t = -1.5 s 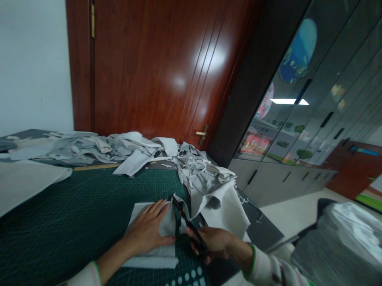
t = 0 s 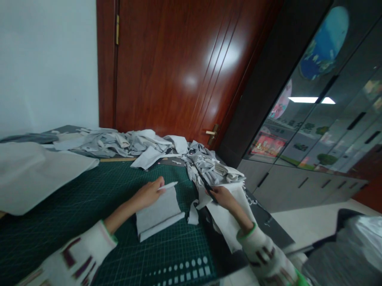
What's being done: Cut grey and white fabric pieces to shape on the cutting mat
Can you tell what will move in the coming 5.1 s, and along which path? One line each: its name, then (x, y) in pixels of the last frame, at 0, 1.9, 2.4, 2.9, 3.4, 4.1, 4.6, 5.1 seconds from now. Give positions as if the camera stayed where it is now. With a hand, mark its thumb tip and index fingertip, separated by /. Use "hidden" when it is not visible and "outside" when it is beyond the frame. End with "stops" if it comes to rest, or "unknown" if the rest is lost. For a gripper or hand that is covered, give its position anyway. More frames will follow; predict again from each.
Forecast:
black tailor scissors: (207, 186) (176, 175) stops
small grey fabric panel: (159, 211) (141, 196) (167, 172) (162, 185) (158, 197) (171, 193) hidden hidden
left hand: (164, 190)/(165, 190) (169, 164)/(169, 164) (160, 154)/(159, 150) unknown
right hand: (207, 191)/(213, 198) (159, 189)/(150, 188) (197, 177)/(195, 170) (200, 187)/(196, 190) (188, 212)/(192, 214) (186, 197)/(180, 185) unknown

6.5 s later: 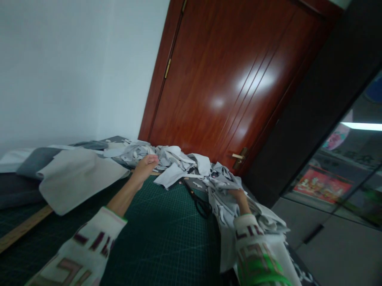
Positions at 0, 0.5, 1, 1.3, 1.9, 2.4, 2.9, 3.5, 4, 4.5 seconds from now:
pale grey fabric piece: (170, 176) (170, 176) (170, 173) (168, 164) (175, 174) (188, 182) (211, 186) hidden hidden hidden

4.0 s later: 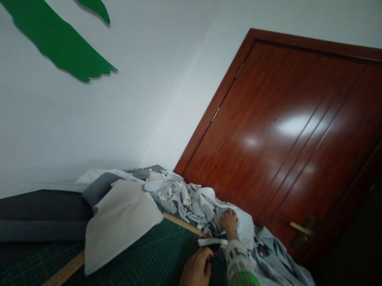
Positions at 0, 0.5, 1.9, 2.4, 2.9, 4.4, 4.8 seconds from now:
left hand: (204, 270)/(215, 260) (204, 273)/(215, 261) (263, 266)/(257, 251) unknown
right hand: (223, 216)/(221, 215) (218, 212)/(221, 210) outside/(280, 277) unknown

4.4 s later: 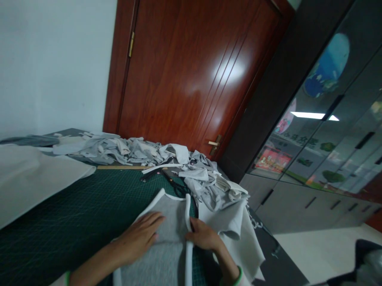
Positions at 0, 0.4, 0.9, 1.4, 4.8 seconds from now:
large grey panel with white backing: (161, 242) (159, 240) (159, 244) (154, 244) (165, 278)
left hand: (155, 233)/(166, 221) (138, 225)/(144, 209) (118, 228)/(131, 216) (126, 210)/(127, 216) unknown
right hand: (188, 237)/(187, 232) (192, 226)/(190, 212) (203, 252)/(193, 235) (196, 228)/(192, 223) (258, 253)/(261, 247)

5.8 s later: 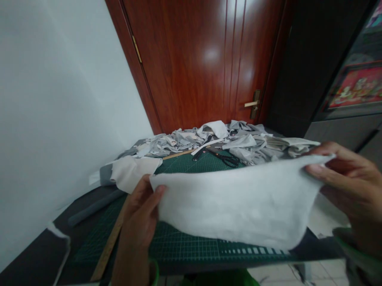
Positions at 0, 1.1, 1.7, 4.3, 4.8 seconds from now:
large grey panel with white backing: (236, 203) (228, 223) (219, 219) (175, 194) (187, 204)
right hand: (297, 165)/(303, 162) (302, 237)/(287, 238) (221, 213)/(220, 192) (203, 235)/(203, 238) (228, 233)/(227, 243)

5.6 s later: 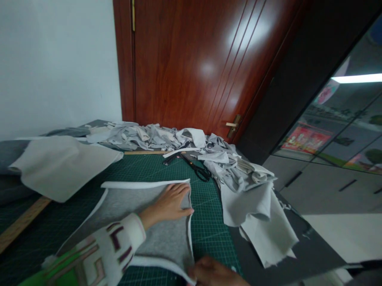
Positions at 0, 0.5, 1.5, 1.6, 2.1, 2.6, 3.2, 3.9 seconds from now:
black tailor scissors: (198, 168) (198, 168) (198, 168) (196, 167) (200, 170) (212, 191) (223, 208) (186, 208)
left hand: (191, 210)/(192, 190) (193, 198)/(191, 182) (190, 195)/(190, 182) (190, 195)/(190, 182) (189, 194)/(190, 182) (189, 194)/(191, 181) (166, 269)/(182, 255) outside
right hand: (188, 276)/outside (195, 279)/outside (204, 176)/(202, 172) (202, 176)/(202, 172) (201, 178)/(204, 176) (209, 208)/(214, 214) (204, 233)/(204, 230) (190, 231)/(193, 224)

